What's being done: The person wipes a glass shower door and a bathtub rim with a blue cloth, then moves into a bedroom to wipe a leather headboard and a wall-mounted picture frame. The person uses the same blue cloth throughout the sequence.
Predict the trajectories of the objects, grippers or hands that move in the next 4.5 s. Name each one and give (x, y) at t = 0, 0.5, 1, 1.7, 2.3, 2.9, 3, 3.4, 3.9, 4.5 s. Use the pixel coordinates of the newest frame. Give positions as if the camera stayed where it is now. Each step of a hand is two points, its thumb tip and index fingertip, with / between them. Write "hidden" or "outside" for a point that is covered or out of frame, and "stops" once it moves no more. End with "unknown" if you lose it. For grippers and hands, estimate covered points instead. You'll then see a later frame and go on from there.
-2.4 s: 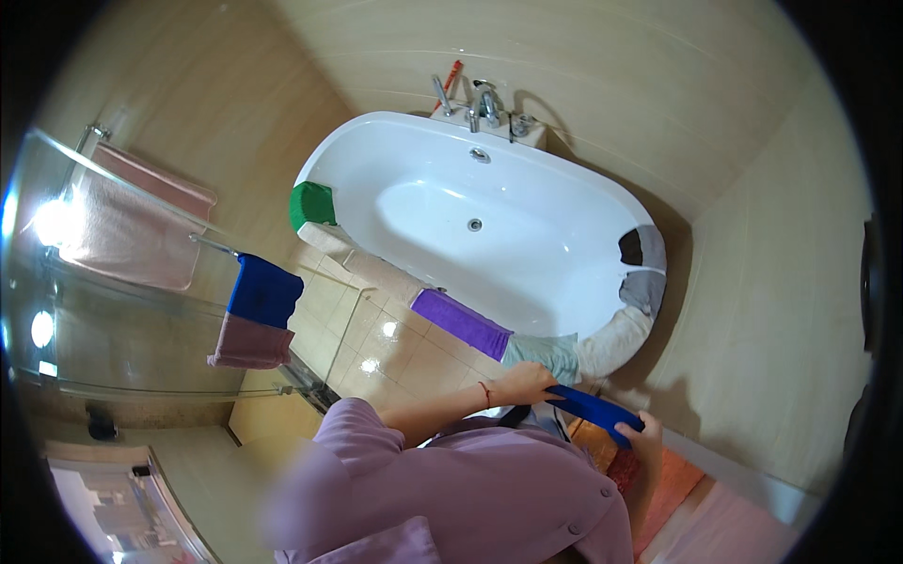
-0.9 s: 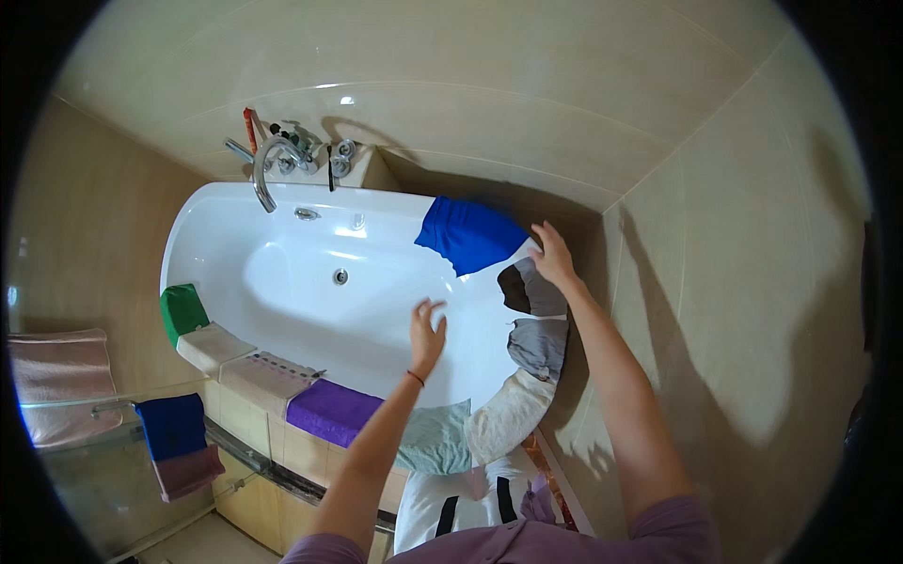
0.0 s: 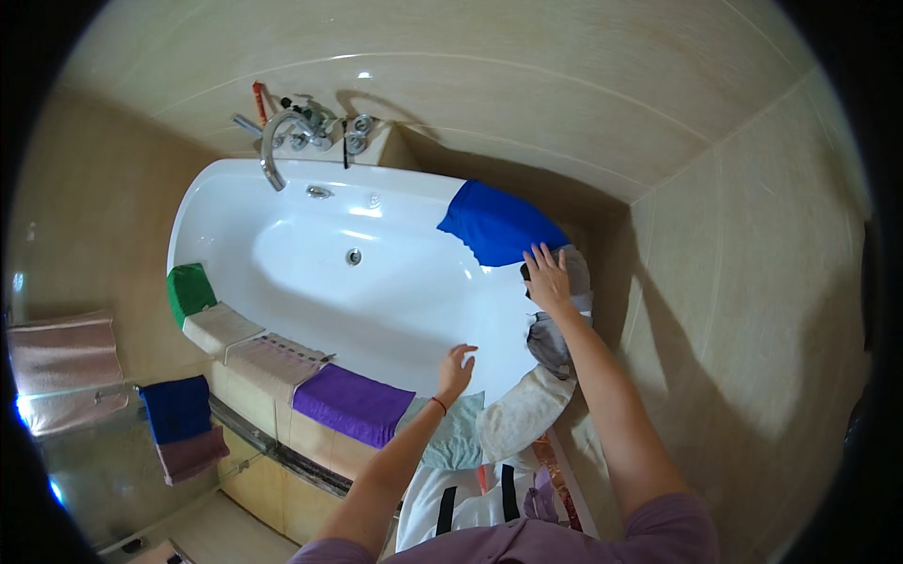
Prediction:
white fabric curtain: hidden hidden hidden hidden hidden outside outside (730, 560) outside (738, 551)
left hand: (472, 358)/(476, 348) (472, 461)/(474, 447) (416, 450)/(419, 439) (401, 443)/(401, 439) (425, 448)/(428, 442) (478, 481)/(480, 468) (490, 486)/(492, 474) (563, 533)/(566, 523) outside outside
right hand: (526, 281)/(528, 258) (524, 364)/(522, 354) (529, 483)/(531, 478) (510, 524)/(511, 521) outside/(617, 556) outside outside outside outside/(569, 562) outside

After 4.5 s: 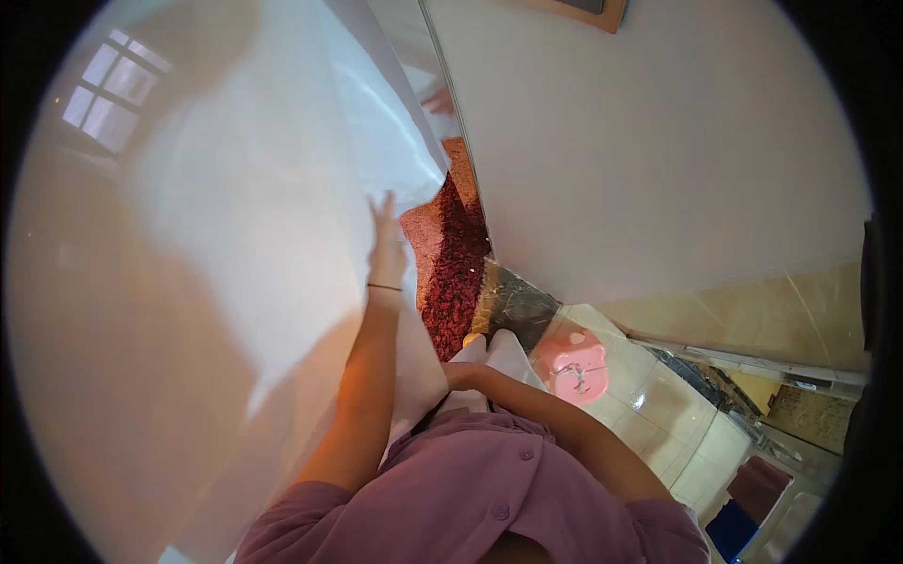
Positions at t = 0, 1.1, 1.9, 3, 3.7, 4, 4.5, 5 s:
white fabric curtain: (240, 268) (187, 412) (181, 208) hidden hidden hidden hidden (413, 56)
left hand: (392, 201)/(375, 193) (179, 318)/(165, 322) (234, 182)/(231, 184) (414, 26)/(410, 32) outside stops
right hand: (408, 377)/(401, 372) (504, 324)/(506, 328) (443, 242)/(444, 246) (452, 99)/(453, 108) (439, 80)/(442, 88) (450, 87)/(453, 95) (460, 103)/(465, 110) (464, 145)/(469, 153)

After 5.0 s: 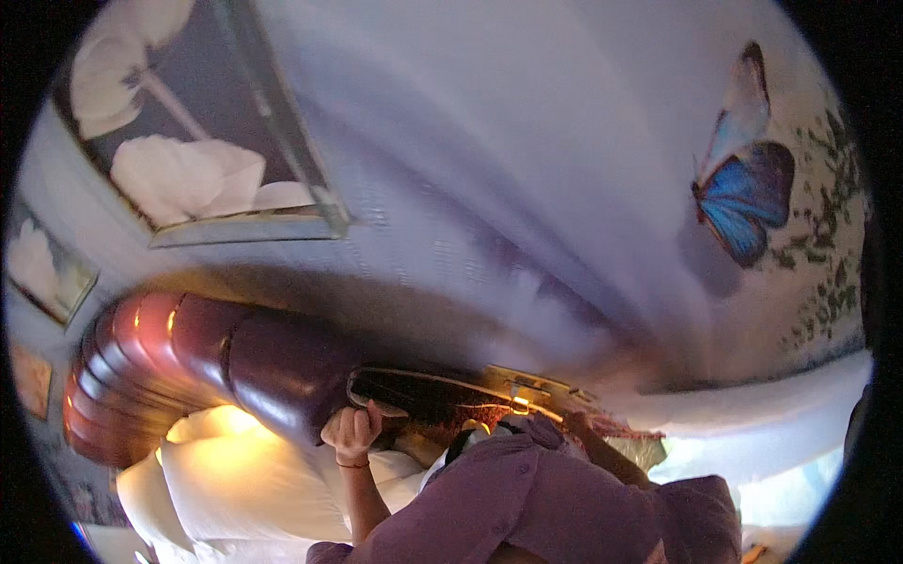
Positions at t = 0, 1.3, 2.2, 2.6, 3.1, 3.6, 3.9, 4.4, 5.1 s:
left hand: (364, 399)/(360, 427) (505, 419)/(499, 440) (511, 507)/(499, 518) outside (500, 478)/(487, 492) (495, 533)/(489, 546) (514, 561)/outside (570, 532)/(575, 535) (570, 506)/(571, 508)
right hand: (548, 415)/(555, 414) (595, 438)/(596, 438) (626, 542)/(625, 545) (614, 549)/(612, 553) outside (614, 533)/(614, 537) (628, 480)/(630, 481) (620, 492)/(613, 476) (583, 484)/(573, 482)

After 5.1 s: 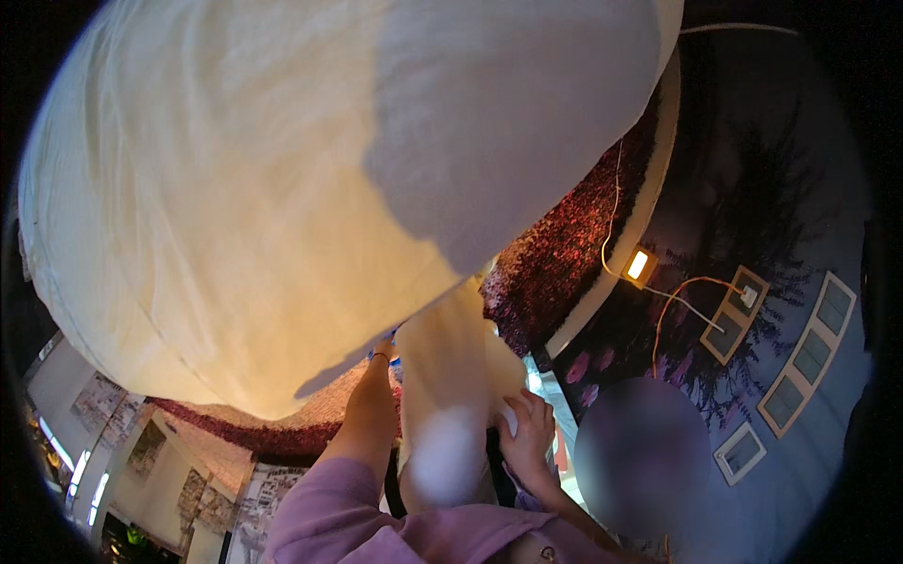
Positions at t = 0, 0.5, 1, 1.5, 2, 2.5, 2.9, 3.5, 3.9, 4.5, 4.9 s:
blue cleaning cloth: (395, 360) (384, 342) (382, 467) hidden hidden hidden hidden hidden hidden hidden hidden
left hand: (396, 337)/(393, 337) (384, 364)/(380, 363) (412, 503)/(420, 481) unknown
right hand: (504, 419)/(510, 400) (504, 425)/(509, 421) (492, 470)/(513, 427) unknown

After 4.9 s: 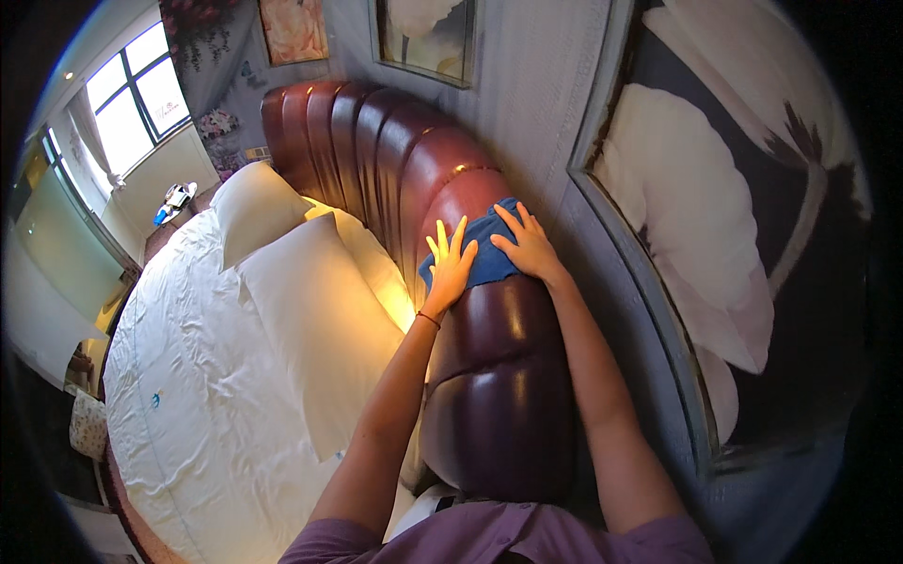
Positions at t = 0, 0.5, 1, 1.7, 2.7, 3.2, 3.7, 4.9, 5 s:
blue cleaning cloth: (480, 248) (469, 217) (497, 309) (495, 307) (500, 316) (502, 337) (483, 206) (512, 400) (510, 427)
left hand: (476, 248)/(464, 222) (462, 231)/(451, 204) (482, 347)/(500, 326) (486, 331)/(489, 296) (501, 356)/(512, 316) (497, 343)/(503, 308) (473, 196)/(469, 172) (511, 442)/(524, 399) (508, 477)/(518, 431)
right hand: (492, 238)/(498, 208) (475, 222)/(477, 191) (545, 335)/(533, 314) (528, 327)/(525, 285) (543, 340)/(548, 299) (519, 334)/(536, 285) (492, 196)/(510, 174) (546, 431)/(575, 378) (539, 462)/(576, 403)

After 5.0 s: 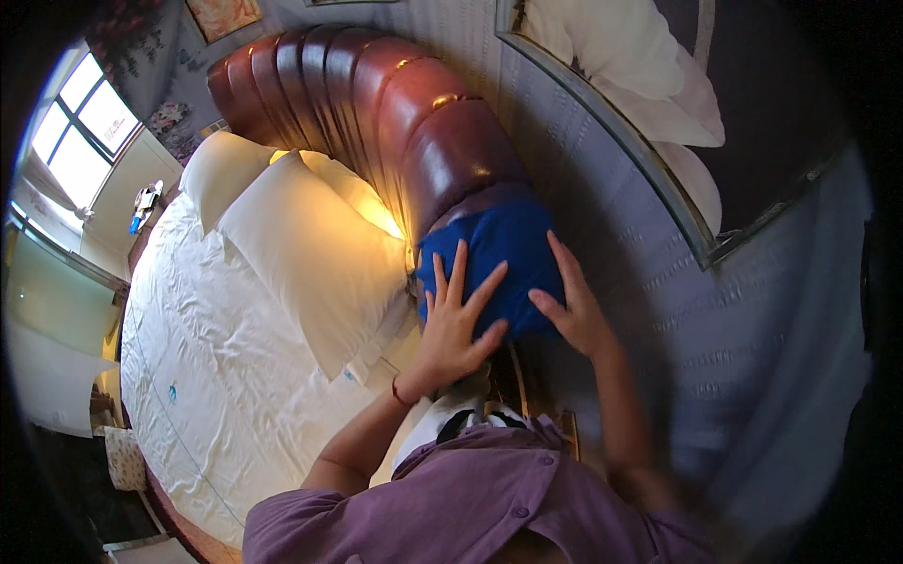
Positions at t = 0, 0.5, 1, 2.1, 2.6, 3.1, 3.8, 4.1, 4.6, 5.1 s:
blue cleaning cloth: (492, 266) (479, 270) (458, 226) (494, 304) (501, 247) (496, 206) (473, 154) (469, 136) (554, 71) (564, 83)
left hand: (505, 323)/(502, 269) (464, 271)/(452, 234) (434, 240)/(426, 212) (496, 339)/(476, 302) (505, 246)/(496, 206) (516, 197)/(520, 171) (476, 149)/(470, 120) (453, 124)/(450, 104) (563, 85)/(541, 62) (570, 88)/(555, 75)
right hand: (531, 296)/(555, 233) (501, 286)/(510, 228) (468, 237)/(460, 191) (514, 333)/(512, 280) (534, 236)/(541, 200) (534, 196)/(533, 178) (494, 159)/(504, 142) (494, 128)/(496, 117) (559, 113)/(573, 76) (574, 138)/(581, 101)

